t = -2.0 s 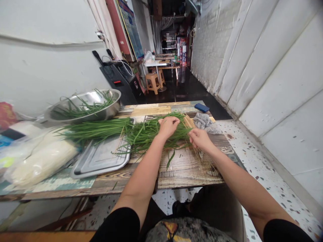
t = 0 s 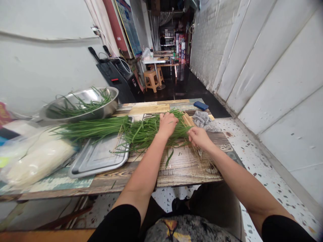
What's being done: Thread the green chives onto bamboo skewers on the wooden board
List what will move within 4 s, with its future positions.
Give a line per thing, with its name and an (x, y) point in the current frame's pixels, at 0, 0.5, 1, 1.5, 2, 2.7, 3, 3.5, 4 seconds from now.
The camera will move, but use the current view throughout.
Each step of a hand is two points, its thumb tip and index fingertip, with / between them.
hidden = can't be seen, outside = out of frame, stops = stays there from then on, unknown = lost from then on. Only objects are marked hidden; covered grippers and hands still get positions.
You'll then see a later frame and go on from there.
bamboo skewer threaded with green chives: (184, 134) (184, 134) (184, 134) (184, 134) (184, 134) (184, 134) (184, 134) (184, 133) (187, 124)
left hand: (177, 123)/(177, 125) (176, 121)/(178, 122) (178, 120)/(180, 123) (182, 124)/(184, 126) (176, 123)/(178, 123) (178, 119)/(180, 119) (179, 119)/(181, 120) (180, 122)/(181, 123) (178, 119)/(183, 118)
right hand: (189, 133)/(187, 135) (189, 133)/(188, 135) (189, 133)/(187, 134) (189, 133)/(188, 134) (189, 133)/(187, 135) (189, 133)/(188, 134) (189, 133)/(188, 134) (189, 132)/(188, 134) (195, 124)/(194, 129)

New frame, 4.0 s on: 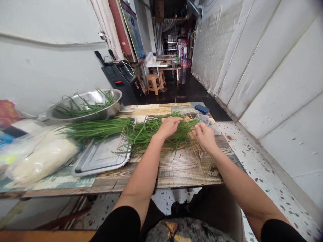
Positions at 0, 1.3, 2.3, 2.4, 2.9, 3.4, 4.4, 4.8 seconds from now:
bamboo skewer threaded with green chives: (188, 127) (187, 141) (186, 131) (186, 131) (189, 131) (188, 131) (189, 131) (192, 124)
left hand: (180, 122)/(184, 121) (168, 126)/(176, 122) (179, 120)/(179, 119) (181, 120)/(180, 118) (187, 117)/(187, 115) (186, 116)/(187, 113) (188, 117)/(190, 115) (195, 130)/(195, 120)
right hand: (196, 127)/(195, 131) (204, 131)/(203, 135) (197, 127)/(195, 131) (198, 127)/(196, 131) (200, 126)/(197, 130) (200, 126)/(196, 129) (200, 126)/(196, 129) (203, 121)/(201, 128)

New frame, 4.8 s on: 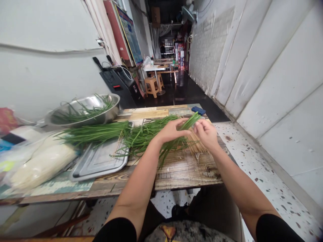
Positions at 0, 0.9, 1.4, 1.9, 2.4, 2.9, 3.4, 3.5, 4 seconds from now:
bamboo skewer threaded with green chives: (187, 126) (179, 142) stops
left hand: (190, 131)/(191, 121) (178, 132)/(178, 133) (179, 130)/(180, 132) (179, 130)/(180, 132) (180, 132)/(181, 133) (172, 130)/(174, 131) (176, 128)/(177, 131) stops
right hand: (197, 122)/(196, 129) (187, 145)/(187, 148) (189, 143)/(190, 146) (188, 142)/(190, 144) stops

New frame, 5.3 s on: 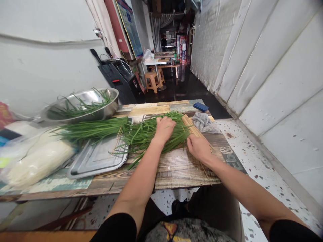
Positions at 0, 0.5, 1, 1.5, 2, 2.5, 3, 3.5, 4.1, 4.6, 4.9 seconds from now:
left hand: (175, 125)/(175, 128) (177, 126)/(178, 130) (178, 126)/(178, 128) (177, 126)/(178, 130) (177, 126)/(178, 130) (177, 126)/(178, 130) (177, 127)/(178, 130) (177, 127)/(178, 131) (178, 126)/(180, 130) (172, 123)/(174, 121) (175, 129)/(175, 131)

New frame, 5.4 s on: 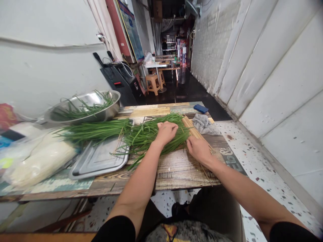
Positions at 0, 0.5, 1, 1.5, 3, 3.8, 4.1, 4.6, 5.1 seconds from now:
thin bamboo skewer: hidden hidden hidden hidden (192, 131) (193, 143) (193, 144) (205, 165) (202, 170)
left hand: (177, 127)/(178, 131) (177, 127)/(179, 131) (177, 128)/(178, 132) (178, 128)/(179, 132) (178, 129)/(180, 133) (178, 128)/(179, 132) (179, 131)/(183, 133) (177, 131)/(177, 133) (181, 132)/(180, 133)
right hand: (188, 141)/(190, 143) (188, 140)/(190, 143) (188, 141)/(190, 143) (188, 141)/(189, 144) (189, 125)/(187, 129) (188, 139)/(189, 147) (188, 138)/(189, 145) (192, 145)/(194, 148) (192, 148)/(193, 150)

